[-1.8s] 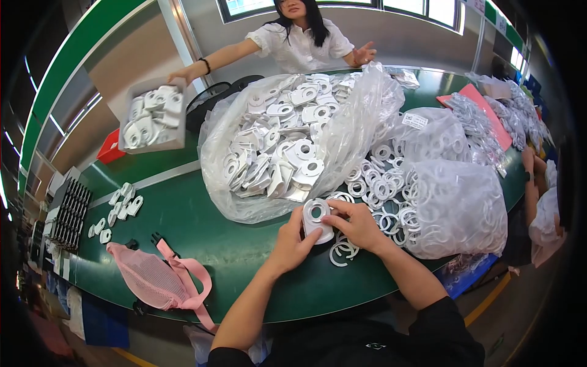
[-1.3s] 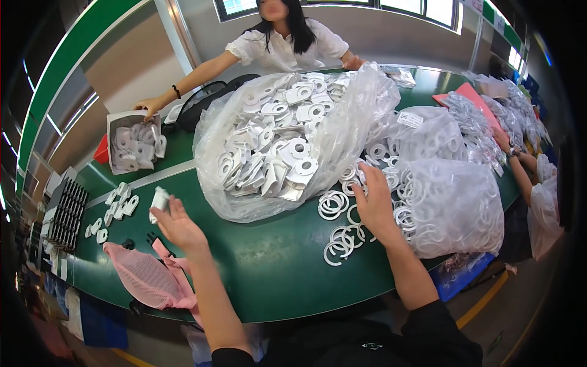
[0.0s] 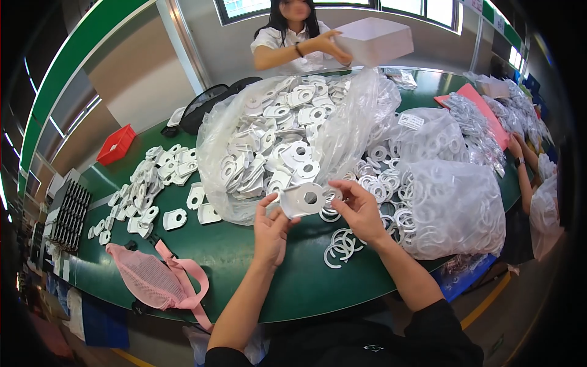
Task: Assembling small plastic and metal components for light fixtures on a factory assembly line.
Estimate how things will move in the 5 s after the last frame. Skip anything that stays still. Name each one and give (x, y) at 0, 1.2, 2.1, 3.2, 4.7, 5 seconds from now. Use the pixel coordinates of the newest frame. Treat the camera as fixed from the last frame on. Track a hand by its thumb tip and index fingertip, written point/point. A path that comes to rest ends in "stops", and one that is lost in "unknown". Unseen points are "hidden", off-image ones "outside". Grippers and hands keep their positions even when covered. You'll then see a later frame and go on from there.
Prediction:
white plastic bracket with round hole: (302, 200) (311, 222) (300, 215) (313, 216) (319, 228) (317, 231)
white plastic washer: (332, 195) (312, 213) (298, 205) (311, 206) hidden hidden
white C-shaped ring: hidden hidden (336, 209) (325, 207) (324, 218) (323, 222)
left hand: (284, 210)/(273, 196) (312, 221)/(317, 214) (302, 214)/(305, 205) (317, 228)/(313, 204) (321, 229)/(322, 215) (323, 230)/(324, 218)
right hand: (334, 203)/(331, 186) (331, 205)/(332, 196) (339, 201)/(340, 197) (331, 207)/(326, 203) (325, 211)/(325, 203) (329, 214)/(324, 211)

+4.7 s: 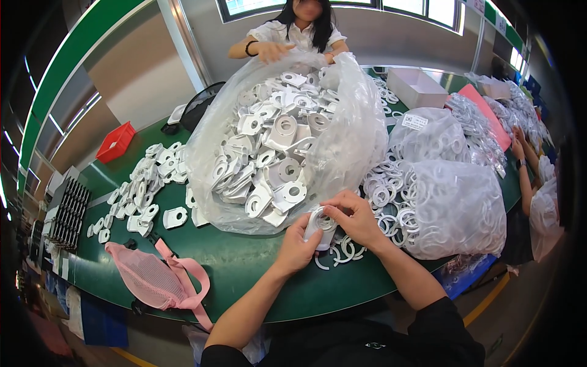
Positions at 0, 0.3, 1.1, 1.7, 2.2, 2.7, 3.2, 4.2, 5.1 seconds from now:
white plastic bracket with round hole: (320, 228) (319, 231) (322, 224) (325, 234) (321, 216) (320, 221) (323, 227) hidden hidden
white C-shaped ring: (326, 218) (324, 222) (318, 212) (323, 231) (319, 210) (320, 215) (321, 218) hidden hidden
left hand: (322, 229)/(324, 215) (324, 230)/(325, 218) (311, 219)/(315, 217) (315, 223)/(313, 230) (328, 229)/(315, 218) (324, 233)/(313, 220) (326, 239)/(318, 220) (178, 199)/(166, 194) (257, 202)/(251, 200)
right hand: (327, 211)/(327, 203) (330, 215)/(325, 211) (329, 204)/(322, 206) (326, 220)/(321, 219) (330, 206)/(328, 206) (321, 222)/(327, 215) (326, 214)/(333, 219) (338, 207)/(337, 207) (375, 200)/(373, 186)

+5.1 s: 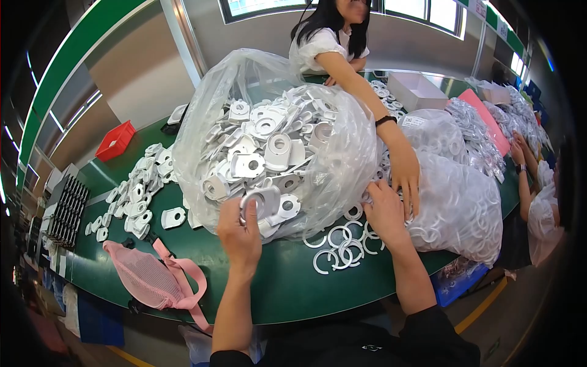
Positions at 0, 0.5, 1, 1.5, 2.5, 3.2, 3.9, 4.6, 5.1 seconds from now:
white plastic bracket with round hole: (260, 204) (310, 232) (300, 227) (302, 228) (311, 225) (322, 238) (324, 244) (320, 242) (324, 237)
large clear bag of white brackets: (273, 148) (273, 148) (273, 148) (273, 148) (273, 148) (273, 148) (273, 148) (273, 148) (286, 145)
white plastic washer: hidden (335, 211) (298, 217) (301, 218) (310, 216) (325, 228) hidden hidden hidden
white C-shaped ring: hidden hidden hidden (342, 240) (336, 214) (325, 227) (329, 235) (324, 234) hidden
left hand: (255, 204)/(248, 202) (305, 220)/(317, 214) (296, 217)/(304, 213) (303, 220)/(308, 214) (314, 232)/(311, 212) (325, 245)/(324, 213) (329, 248)/(330, 230) (312, 228)/(314, 235) (318, 229)/(317, 228)
right hand: (372, 204)/(370, 190) (340, 212)/(340, 197) (343, 222)/(345, 216) (343, 236)/(349, 230) (333, 209)/(330, 205) (328, 221)/(322, 213) (331, 223)/(327, 223) (334, 165)/(333, 151) (405, 180)/(410, 180)

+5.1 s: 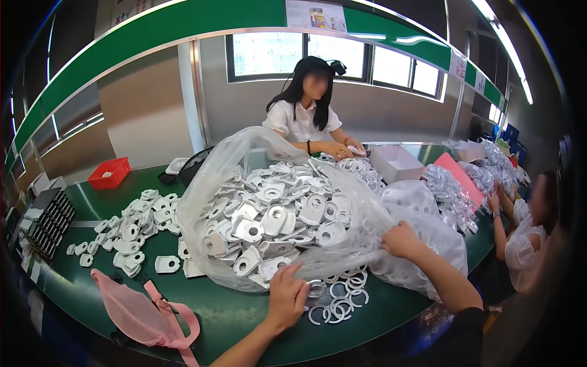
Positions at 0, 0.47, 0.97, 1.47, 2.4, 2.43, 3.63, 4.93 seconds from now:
white plastic bracket with round hole: (313, 293) (314, 302) (316, 304) (318, 305) (317, 299) (316, 299) (298, 279) (303, 278)
left hand: (308, 286)/(306, 285) (310, 293)/(310, 291) (313, 294)/(312, 292) (313, 297)/(314, 294) (314, 292)/(314, 285) (313, 292)/(313, 284) (293, 279)/(300, 279) (302, 286)/(296, 266)
right hand: (383, 243)/(388, 243) (361, 213)/(359, 210) (323, 221)/(322, 192) (355, 228)/(352, 192) (349, 193)/(342, 182) (350, 192)/(343, 182) (310, 271)/(302, 268) (305, 277)/(308, 265)

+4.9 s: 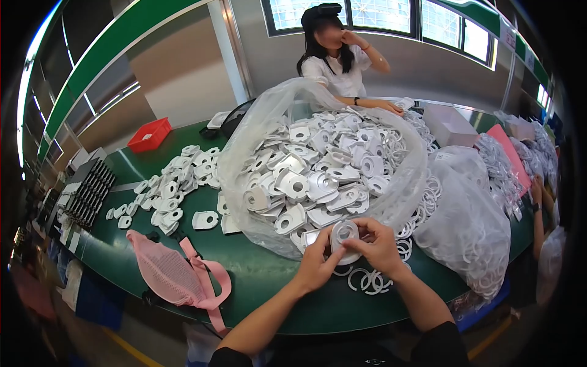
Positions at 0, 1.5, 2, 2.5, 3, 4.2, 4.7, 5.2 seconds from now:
large clear bag of white brackets: (321, 172) (321, 172) (321, 172) (317, 165) (317, 158) (321, 156) (322, 157) (327, 166)
clear bag of white rings: (463, 228) (471, 229) (479, 238) stops
bunch of loose white rings: hidden (405, 242) (405, 242) (396, 218) (404, 237) (414, 263) stops
left hand: (342, 250)/(339, 227) (266, 210)/(259, 203) (355, 237)/(357, 218) (355, 158)/(353, 150) (353, 135)/(362, 132) (367, 167)/(388, 156) (364, 167)/(386, 153) (378, 210)/(384, 202)
right hand: (347, 240)/(352, 227) (404, 232)/(406, 229) (438, 244)/(443, 238) (399, 208)/(403, 196) (376, 229)/(381, 208) (373, 214)/(379, 202) (339, 238)/(338, 212) (399, 262)/(394, 239)

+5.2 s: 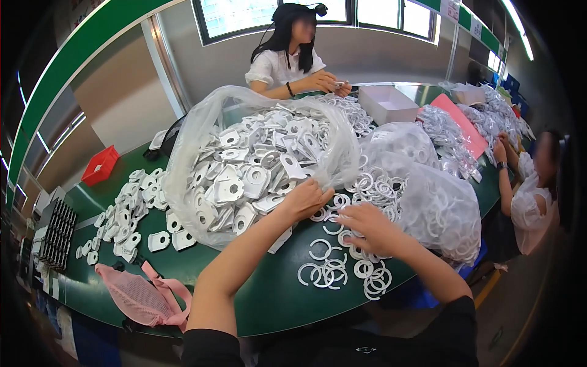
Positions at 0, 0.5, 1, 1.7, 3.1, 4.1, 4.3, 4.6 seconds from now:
white plastic bracket with round hole: hidden hidden (244, 217) (260, 221) (278, 237) (268, 234) (277, 234) (288, 241)
clear bag of white rings: (437, 211) (437, 211) (437, 211) (438, 205) (415, 198) stops
white plastic washer: hidden hidden hidden hidden (307, 210) (264, 226) (275, 226) (287, 231)
bunch of loose white rings: (363, 250) (353, 224) (341, 218) stops
left hand: (321, 200)/(326, 192) (323, 224)/(331, 211) (254, 232)/(245, 224) (255, 230)/(256, 223) (274, 231)/(281, 223) (268, 230)/(270, 221) (281, 238)/(278, 223) (293, 248)/(289, 226)
right hand: (349, 247)/(338, 226) (344, 245)/(337, 222) (295, 227)/(295, 222) (477, 223)/(487, 220) (315, 212)/(314, 206) (316, 221)/(317, 219) (315, 218)/(308, 208) (308, 218)/(302, 212)

